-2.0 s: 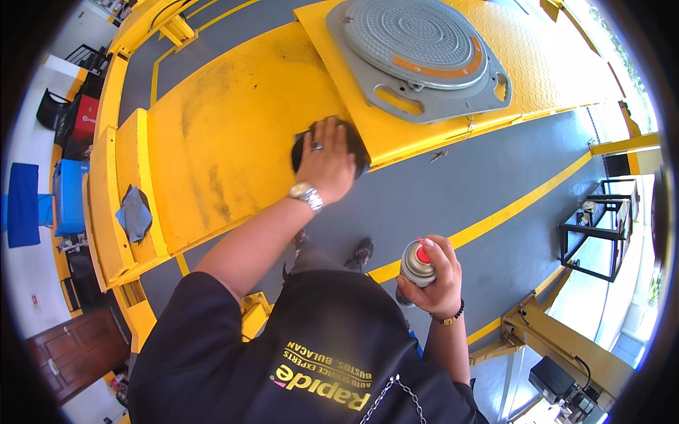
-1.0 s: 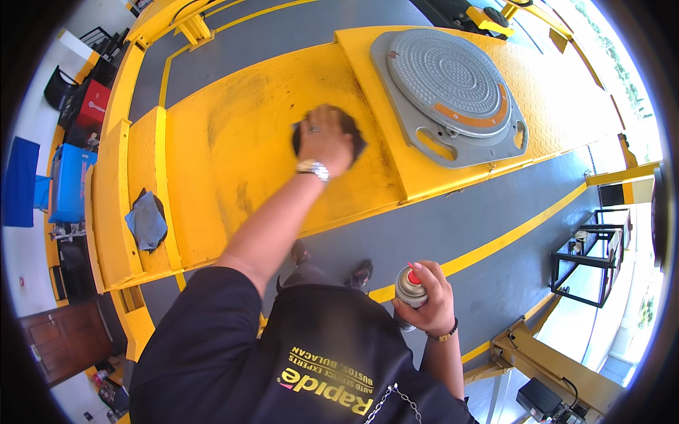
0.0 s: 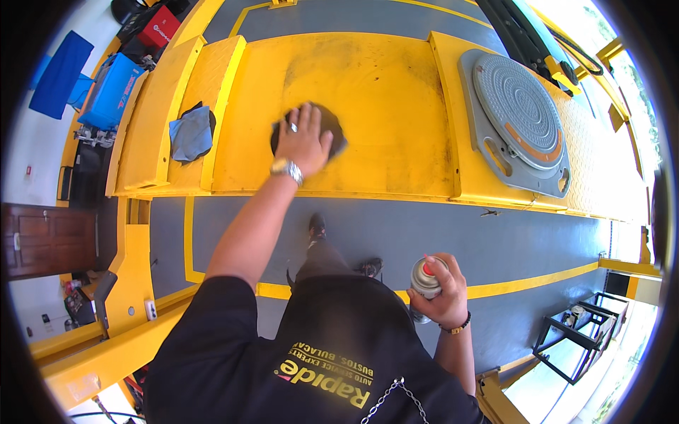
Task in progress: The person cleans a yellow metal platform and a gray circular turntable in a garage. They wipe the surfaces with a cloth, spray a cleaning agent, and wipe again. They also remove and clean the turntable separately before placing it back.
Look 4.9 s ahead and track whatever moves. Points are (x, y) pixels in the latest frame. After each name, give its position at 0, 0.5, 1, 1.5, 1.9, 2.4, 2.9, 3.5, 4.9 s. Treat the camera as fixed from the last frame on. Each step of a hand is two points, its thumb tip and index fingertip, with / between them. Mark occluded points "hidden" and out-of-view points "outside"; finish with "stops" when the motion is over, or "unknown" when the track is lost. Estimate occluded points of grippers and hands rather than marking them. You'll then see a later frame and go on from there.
black round cloth: (309, 134) (269, 113) (249, 123) (251, 125) (252, 126) (253, 125) (255, 126) (307, 158) (274, 113)
red and silver spray can: (425, 283) (350, 257) (333, 257) (349, 237) (381, 261) (372, 257) (355, 241) (452, 215) (451, 210)
left hand: (326, 142)/(315, 117) (278, 105)/(271, 89) (255, 114)/(248, 102) unknown
right hand: (412, 289)/(429, 258) (342, 272)/(335, 239) (329, 270)/(316, 234) (337, 259)/(328, 219) (370, 277)/(369, 237) (359, 271)/(360, 233) (350, 260)/(349, 210) (465, 202)/(488, 170) (465, 201)/(477, 159)

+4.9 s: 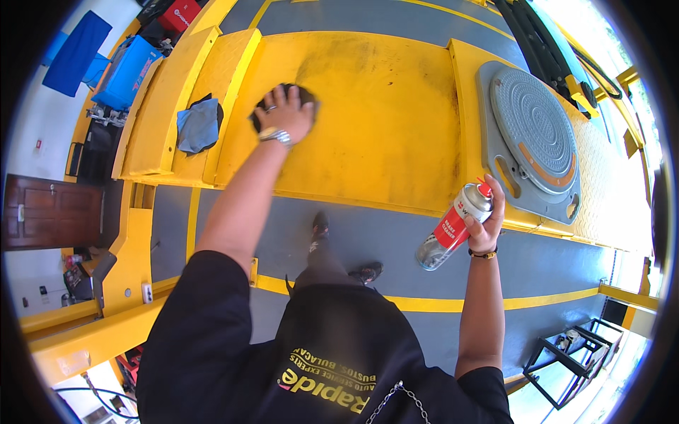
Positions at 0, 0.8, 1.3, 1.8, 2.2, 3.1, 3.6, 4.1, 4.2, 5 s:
black round cloth: (285, 110) (250, 141) (289, 175) (248, 134) (253, 134) (381, 165) (272, 168) (288, 55) (292, 47) (263, 159)
red and silver spray can: (453, 227) (456, 229) (462, 232) (458, 229) (456, 229) (465, 228) (458, 232) (461, 240) (461, 240) (456, 235)
left hand: (323, 110)/(310, 91) (282, 139)/(272, 119) (300, 184)/(296, 155) (278, 141)/(271, 118) (282, 136)/(277, 116) (397, 177)/(394, 149) (289, 174)/(281, 147) (303, 55)/(294, 42) (304, 43)/(295, 35) (280, 163)/(278, 136)
right hand: (468, 220)/(486, 178) (475, 219)/(492, 176) (479, 218)/(496, 177) (477, 216)/(490, 174) (474, 218)/(488, 175) (482, 212)/(492, 171) (474, 215)/(487, 174) (481, 228)/(496, 194) (483, 227)/(497, 197) (474, 232)/(488, 191)

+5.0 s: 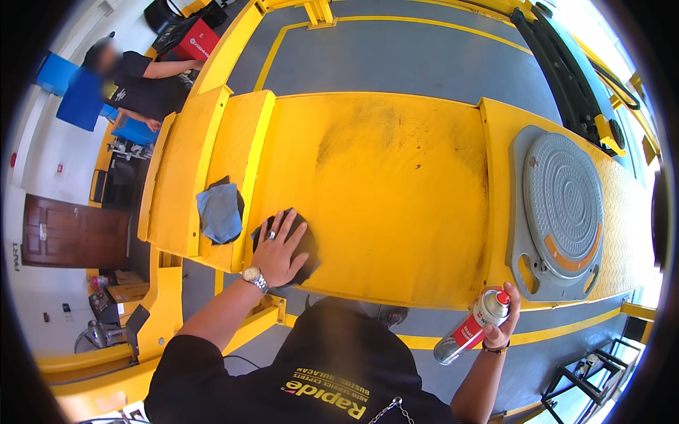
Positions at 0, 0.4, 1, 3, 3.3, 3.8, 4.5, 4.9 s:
black round cloth: (286, 247) (334, 106) (327, 225) (454, 306) (486, 298) (483, 170) (488, 152) (484, 260)
red and silver spray can: (470, 330) (473, 329) (471, 329) (447, 418) (451, 420) (473, 408) (543, 365) (629, 281)
left hand: (303, 250)/(299, 221) (350, 101)/(342, 85) (346, 229)/(339, 196) (448, 284)/(464, 265) (485, 295)/(493, 272) (492, 161)/(488, 138) (481, 152)/(480, 142) (465, 254)/(471, 226)
right hand: (486, 329)/(507, 281) (492, 328)/(515, 284) (486, 330)/(507, 283) (455, 415)/(482, 400) (453, 417)/(482, 402) (474, 405)/(506, 388) (548, 366)/(573, 356) (634, 275)/(650, 276)

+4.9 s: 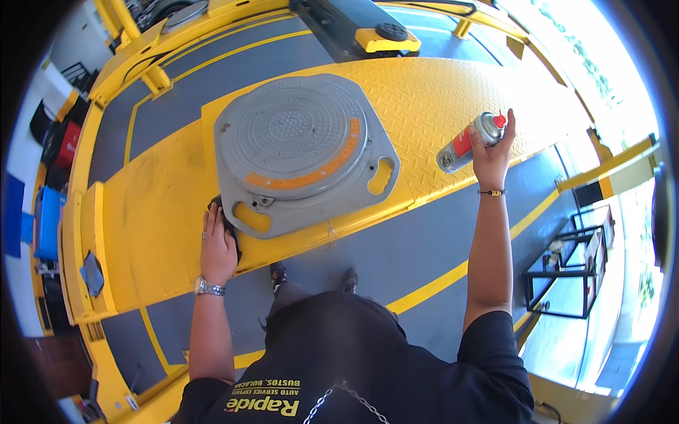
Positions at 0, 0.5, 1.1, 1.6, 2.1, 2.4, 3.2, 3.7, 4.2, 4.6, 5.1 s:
black round cloth: (224, 228) (230, 248) stops
blue and black cloth: (92, 273) (92, 273) (92, 273) (92, 273) (97, 267) (129, 287) (123, 183) (118, 246) (158, 243) (132, 174) (157, 183)
left hand: (223, 232)/(218, 208) (223, 214)/(213, 197) (278, 190)/(270, 176) (241, 212)/(238, 215) (100, 274)/(96, 269) (136, 292)/(130, 285) (132, 174)/(125, 168) (128, 246)/(122, 233) (178, 253)/(176, 227) (151, 173)/(145, 161) (180, 193)/(179, 171)
right hand: (471, 131)/(508, 117) (429, 163)/(454, 150) (424, 177)/(430, 164) (440, 181)/(452, 172) (320, 228)/(324, 212) (292, 218)/(291, 204) (293, 226)/(292, 221) (293, 235)/(292, 231) (293, 233)/(293, 229) (282, 231)/(281, 226) (261, 243)/(260, 233)

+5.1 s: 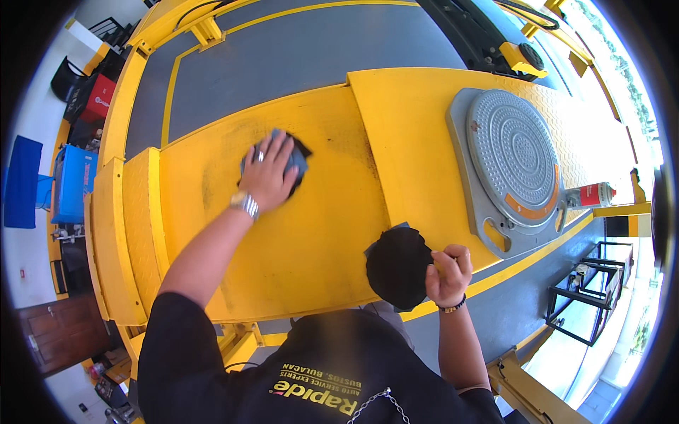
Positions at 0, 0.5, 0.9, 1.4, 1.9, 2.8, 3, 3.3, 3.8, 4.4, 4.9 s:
black round cloth: (400, 266) (397, 265) (395, 264) (413, 254) (402, 248) (451, 270) (462, 274) (416, 205) (419, 195) (419, 195) (380, 209)
blue and black cloth: (278, 162) (336, 260) (322, 115) (322, 286) (135, 292) stops
gray circular turntable: (516, 155) (516, 155) (516, 155) (516, 155) (516, 155) (516, 155) (516, 155) (516, 155) (516, 151) (480, 153) (485, 155)
left hand: (298, 174)/(296, 145) (356, 272)/(365, 240) (345, 113)/(332, 92) (344, 289)/(343, 267) (147, 278)/(134, 269) (426, 284)/(436, 276) (431, 271)/(442, 267) (401, 230)/(404, 208) (473, 247)/(474, 238) (435, 256)/(436, 243) (384, 231)/(379, 234)
right hand: (433, 264)/(437, 254) (409, 274)/(411, 263) (421, 262)/(419, 260) (437, 237)/(443, 251) (421, 236)/(429, 246) (481, 291)/(475, 290) (497, 286)/(495, 283) (536, 248)/(544, 244) (518, 242)/(540, 214) (495, 259)/(518, 232) (544, 242)/(552, 235)

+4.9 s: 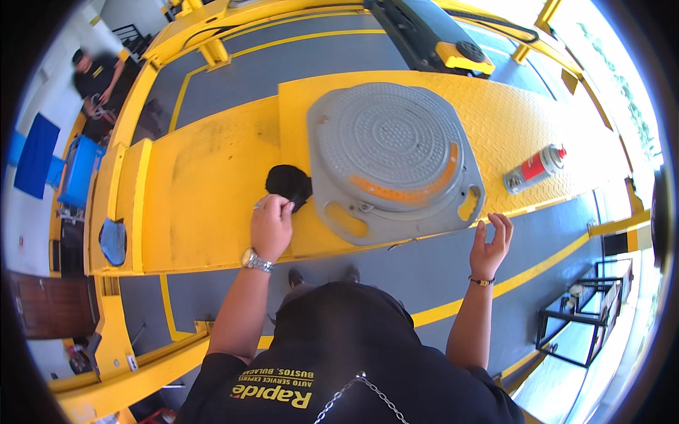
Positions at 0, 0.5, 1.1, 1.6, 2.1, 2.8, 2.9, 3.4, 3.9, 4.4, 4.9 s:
black round cloth: (287, 187) (230, 196) (245, 220) stops
gray circular turntable: (393, 137) (390, 136) (391, 131) (394, 135) (383, 160) (388, 163) stops
left hand: (287, 203)/(282, 205) (234, 214)/(225, 211) (351, 239)/(360, 188) (334, 237)/(346, 172) (330, 272)/(341, 242) (331, 267)/(328, 238) (330, 267)/(325, 237) (329, 267)/(324, 237) (322, 263)/(324, 231) (315, 297)/(315, 287) (325, 302)/(322, 290)
right hand: (478, 223)/(488, 215) (438, 236)/(456, 205) (439, 233)/(448, 186) (452, 243)/(460, 172) (418, 272)/(428, 219) (417, 276)/(417, 234) (415, 277)/(418, 233) (435, 231)/(452, 217) (440, 230)/(450, 224) (366, 281)/(370, 269) (326, 282)/(327, 294)

